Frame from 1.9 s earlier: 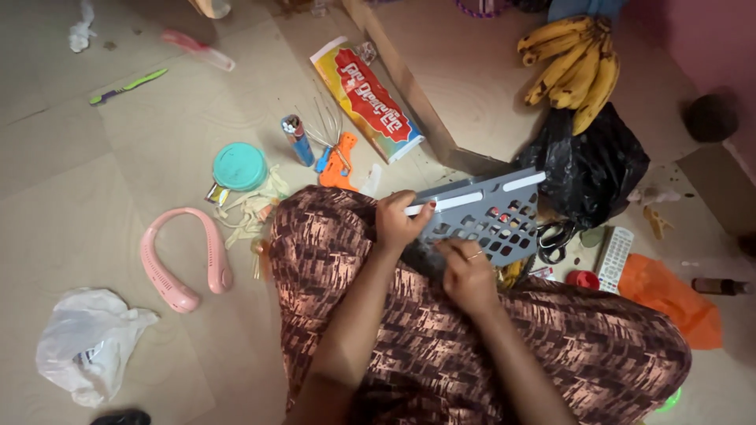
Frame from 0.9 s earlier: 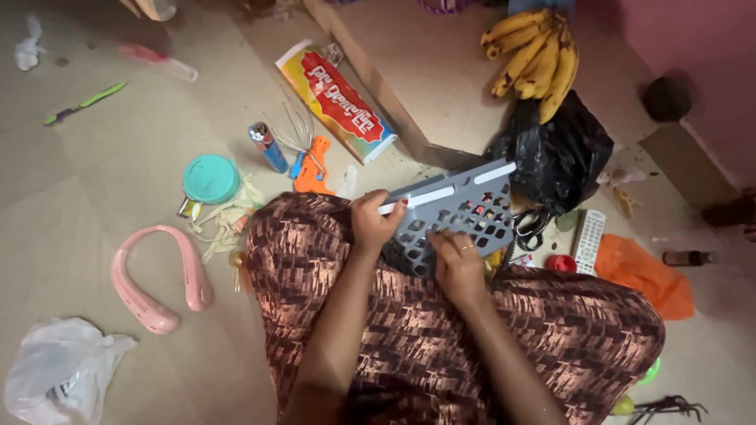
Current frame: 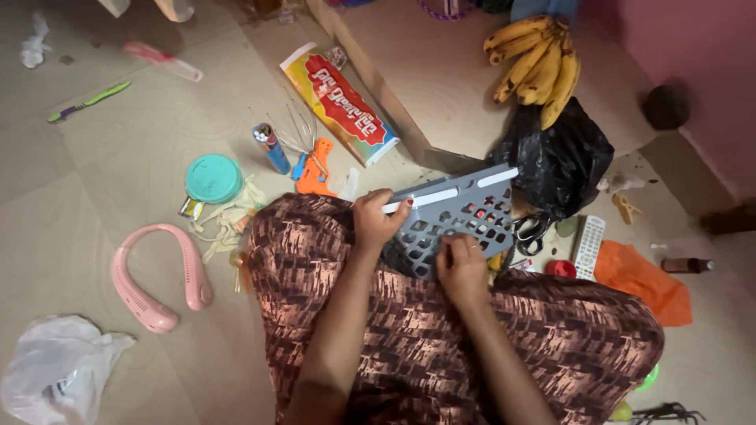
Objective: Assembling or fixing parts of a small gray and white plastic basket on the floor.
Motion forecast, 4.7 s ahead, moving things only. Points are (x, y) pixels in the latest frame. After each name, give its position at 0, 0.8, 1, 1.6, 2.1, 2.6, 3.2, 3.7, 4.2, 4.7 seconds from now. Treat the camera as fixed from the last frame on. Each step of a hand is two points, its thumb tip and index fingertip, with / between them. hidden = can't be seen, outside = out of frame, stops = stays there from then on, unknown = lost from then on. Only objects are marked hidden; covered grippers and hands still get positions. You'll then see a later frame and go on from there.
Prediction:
brown and yellow patterned cloth: (494, 263) (489, 266) (491, 266) (483, 244) (514, 229) (489, 271) (516, 219) (517, 217) (515, 209) (522, 208)
right hand: (444, 244)/(445, 239) (426, 256)/(428, 250) (434, 257)/(436, 255) (479, 236)/(477, 230) (476, 230)/(475, 227) (488, 218)/(492, 212) (475, 234)/(467, 227) (491, 218)/(492, 216) (479, 208)/(478, 201) (486, 209)/(483, 202)

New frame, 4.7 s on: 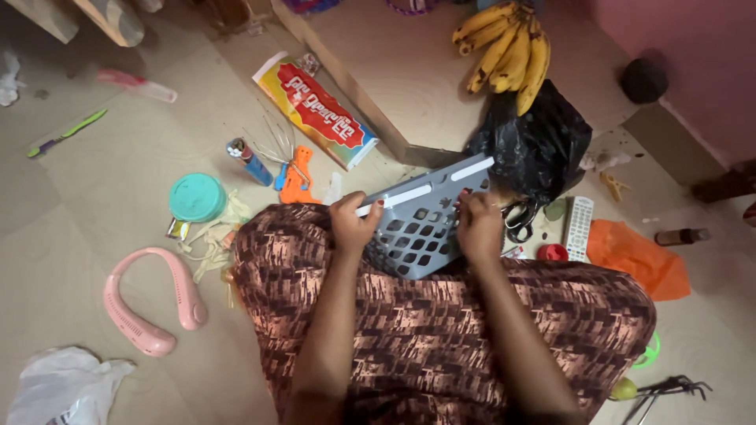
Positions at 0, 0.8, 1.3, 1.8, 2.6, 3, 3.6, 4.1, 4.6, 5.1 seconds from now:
brown and yellow patterned cloth: (501, 198) (505, 197) (496, 205) (505, 197) (496, 239) (486, 253) (477, 255) (501, 199) (502, 199) (492, 247)
right hand: (465, 203)/(462, 196) (475, 200)/(468, 195) (465, 208)/(456, 198) (481, 207)/(473, 193) (487, 189)/(483, 183) (495, 191)/(493, 188) (488, 198)/(480, 185) (481, 199)/(475, 196) (476, 205)/(475, 202) (444, 238)/(443, 235)

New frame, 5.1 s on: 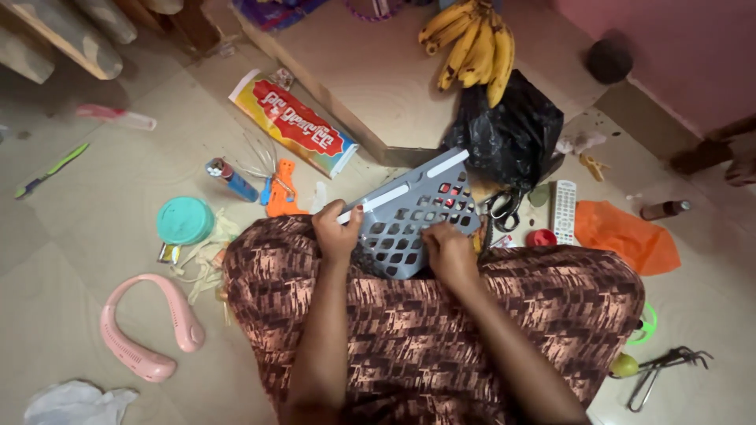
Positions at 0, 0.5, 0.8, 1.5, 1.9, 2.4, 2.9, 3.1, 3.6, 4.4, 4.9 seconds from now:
brown and yellow patterned cloth: (475, 242) (468, 248) (471, 248) (477, 241) (466, 250) (462, 253) (470, 248) (472, 247) (478, 228) (467, 224) (468, 211)
left hand: (359, 206)/(342, 215) (360, 205)/(344, 214) (362, 205)/(345, 214) (361, 206)/(346, 216) (359, 206)/(343, 213) (358, 205)/(343, 214) (357, 205)/(341, 215) (356, 205)/(340, 215) (349, 203)/(342, 213) (340, 197)/(338, 210) (336, 196)/(336, 208)
right hand: (427, 238)/(426, 235) (415, 246)/(409, 247) (429, 244)/(417, 248) (446, 250)/(429, 244) (407, 267)/(401, 264) (401, 277)/(392, 276) (440, 256)/(414, 260) (419, 264)/(408, 267) (447, 237)/(440, 235) (481, 186)/(477, 183) (438, 204)/(450, 176)

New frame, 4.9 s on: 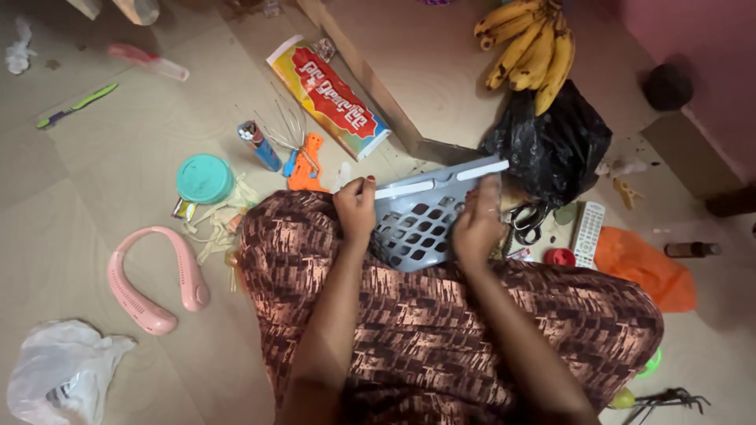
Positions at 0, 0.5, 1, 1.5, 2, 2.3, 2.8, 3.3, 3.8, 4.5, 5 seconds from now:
gray plastic basket with white handles: (431, 213) (438, 216) (440, 213) (455, 219) (448, 204) (449, 203) (452, 204) (459, 200) (451, 197) (450, 195) (450, 203)
brown and yellow patterned cloth: (502, 215) (478, 227) (551, 227) (534, 209) (490, 220) (488, 219) (508, 193) (512, 225) (495, 241) (483, 245) (498, 219)
left hand: (371, 177)/(368, 189) (366, 177)/(359, 170) (518, 187)/(492, 167) (420, 191)/(404, 190) (413, 186)/(394, 176) (413, 187)/(396, 178) (423, 188)/(400, 183) (426, 188)/(418, 188) (419, 184)/(399, 178) stops
right hand: (472, 202)/(490, 176) (472, 233)/(466, 209) (588, 206)/(605, 200) (550, 204)/(560, 188) (429, 209)/(428, 200) (430, 218)/(419, 203) (484, 198)/(472, 187) (464, 200)/(462, 186) (439, 257)/(421, 231) (437, 230)/(429, 213) (464, 228)/(454, 204)

